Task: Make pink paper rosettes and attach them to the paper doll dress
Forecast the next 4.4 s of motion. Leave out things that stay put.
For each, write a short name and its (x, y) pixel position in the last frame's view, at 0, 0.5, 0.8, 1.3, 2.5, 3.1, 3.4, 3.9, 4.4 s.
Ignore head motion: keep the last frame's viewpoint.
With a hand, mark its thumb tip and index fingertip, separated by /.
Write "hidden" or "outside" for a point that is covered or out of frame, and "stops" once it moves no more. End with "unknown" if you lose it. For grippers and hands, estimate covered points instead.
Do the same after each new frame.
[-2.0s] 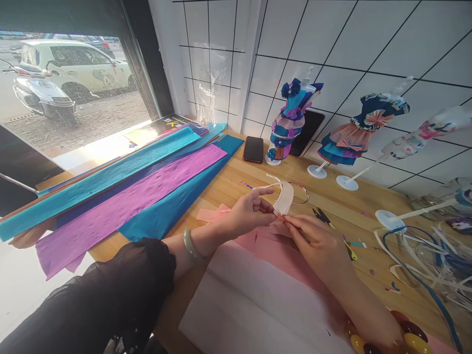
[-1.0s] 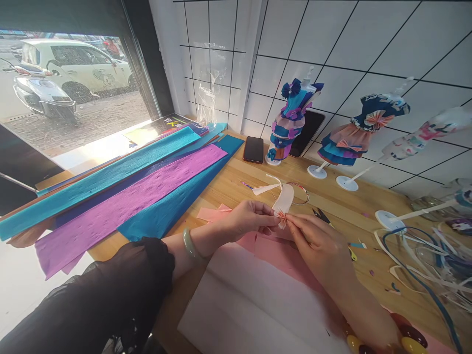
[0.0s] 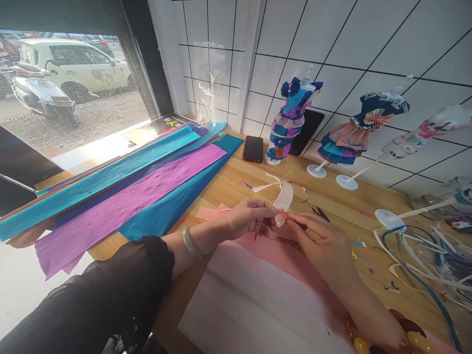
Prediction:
left hand: (281, 211)/(277, 220) (280, 211)/(275, 215) (282, 216)/(273, 221) (283, 219)/(272, 225) (277, 211)/(272, 216) (279, 220)/(274, 221) (278, 217)/(274, 222) (277, 222)/(284, 212) (280, 223)/(283, 223)
right hand: (292, 222)/(283, 218) (293, 221)/(284, 217) (292, 221)/(284, 218) (292, 221)/(284, 216) (294, 219)/(286, 216) (288, 221)/(280, 218) (289, 223)/(280, 217) (287, 228)/(276, 225) (288, 227)/(277, 222)

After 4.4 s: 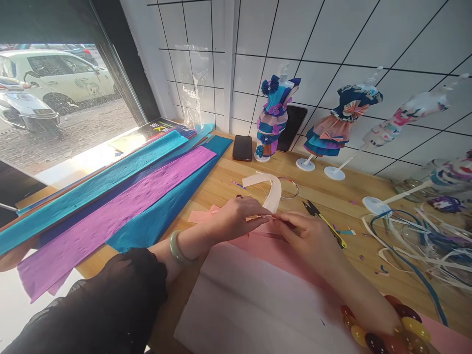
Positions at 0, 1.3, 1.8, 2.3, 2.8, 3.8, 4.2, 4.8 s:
small pleated pink paper rosette: (271, 217) (269, 217) (269, 218) (272, 218) (278, 217) (386, 317) (373, 306) (362, 346)
left hand: (270, 220)/(273, 219) (269, 222)/(272, 216) (267, 221)/(270, 221) (269, 220)/(272, 221) (275, 220)/(273, 221) (441, 348)/(373, 327) (352, 261)/(349, 279) outside/(352, 344)
right hand: (278, 223)/(268, 219) (275, 223)/(268, 223) (273, 224)/(268, 221) (278, 222)/(272, 228) (289, 226)/(281, 225) outside/(376, 320) (403, 342)/(373, 319) outside/(343, 347)

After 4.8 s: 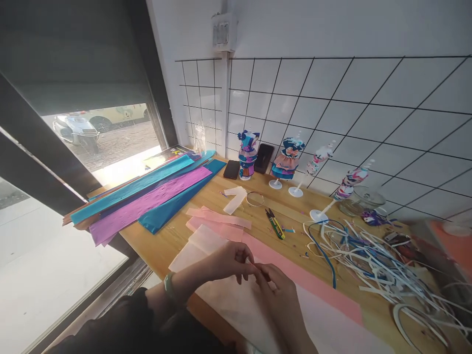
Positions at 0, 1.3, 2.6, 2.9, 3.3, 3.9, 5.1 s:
small pleated pink paper rosette: (255, 266) (242, 242) (233, 218) (227, 210) (224, 206) (229, 221) (238, 228)
thin roll of double-sided tape: (255, 199) (255, 199) (255, 197) (263, 192) (259, 216) (247, 233) (245, 240)
left hand: (260, 273)/(252, 267) (240, 242)/(241, 244) (231, 219)/(231, 221) (227, 211)/(228, 214) (222, 209)/(223, 212) (228, 221)/(229, 222) (234, 227)/(235, 229)
right hand: (257, 271)/(250, 271) (244, 243)/(238, 245) (254, 203)/(252, 206) (261, 203)/(257, 205) (255, 231)/(250, 230) (238, 237)/(245, 224) (236, 233)/(234, 237)

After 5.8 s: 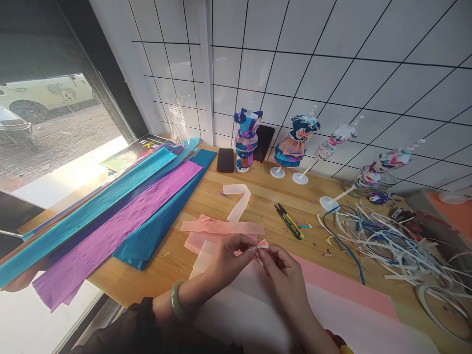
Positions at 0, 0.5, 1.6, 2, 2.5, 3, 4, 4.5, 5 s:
small pleated pink paper rosette: (262, 245) (261, 245) (258, 244) (258, 245) (256, 250) (257, 257) (256, 269) (260, 258) (260, 265)
left hand: (259, 249)/(260, 249) (259, 248)/(262, 250) (255, 239)/(255, 253) (257, 242)/(258, 253) (255, 245)/(255, 253) (256, 254)/(254, 261) (256, 266)/(255, 271) (261, 257)/(256, 265) (260, 256)/(255, 267)
right hand: (260, 251)/(257, 254) (261, 249)/(257, 251) (260, 249)/(250, 249) (259, 251)/(251, 245) (260, 255)/(252, 256) (259, 260)/(256, 262) (258, 270)/(257, 277) (263, 264)/(261, 266) (262, 268)/(259, 273)

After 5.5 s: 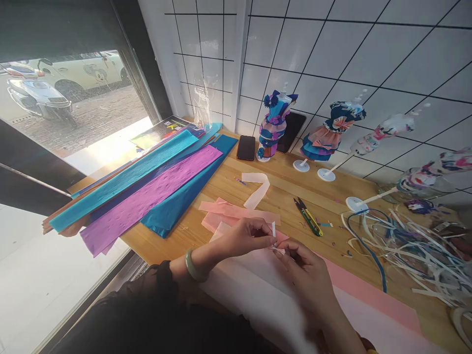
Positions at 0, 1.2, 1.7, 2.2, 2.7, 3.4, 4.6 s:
small pleated pink paper rosette: (276, 247) (279, 244) (279, 242) (281, 244) (283, 244) (269, 226) (278, 243)
thin roll of double-sided tape: hidden (295, 256) (294, 257) hidden hidden (273, 252) (264, 267)
left hand: (277, 241)/(274, 245) (274, 249)/(282, 252) (273, 246)/(279, 242) (272, 246)/(282, 247) (275, 246)/(283, 246) (269, 225)/(268, 224) (276, 249)/(275, 246)
right hand: (278, 250)/(276, 254) (288, 255)/(282, 255) (287, 254)/(282, 255) (283, 252)/(282, 252) (282, 250)/(283, 245) (276, 265)/(267, 255) (283, 255)/(275, 257)

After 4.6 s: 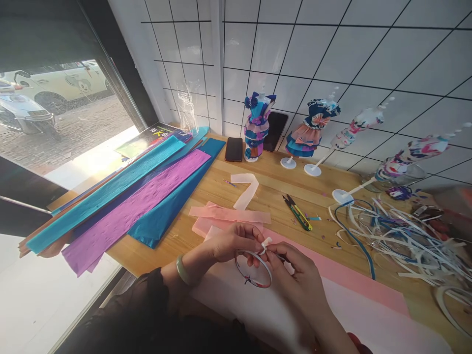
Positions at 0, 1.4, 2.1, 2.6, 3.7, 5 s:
small pleated pink paper rosette: (265, 243) (267, 242) (268, 245) (272, 259) (264, 235) (267, 242)
thin roll of double-sided tape: (253, 268) (254, 269) (255, 272) (251, 277) (251, 262) (271, 284)
left hand: (263, 249)/(264, 246) (264, 247)/(266, 245) (264, 249)/(265, 245) (269, 270)/(266, 261) (261, 240)/(263, 240) (267, 247)/(265, 247)

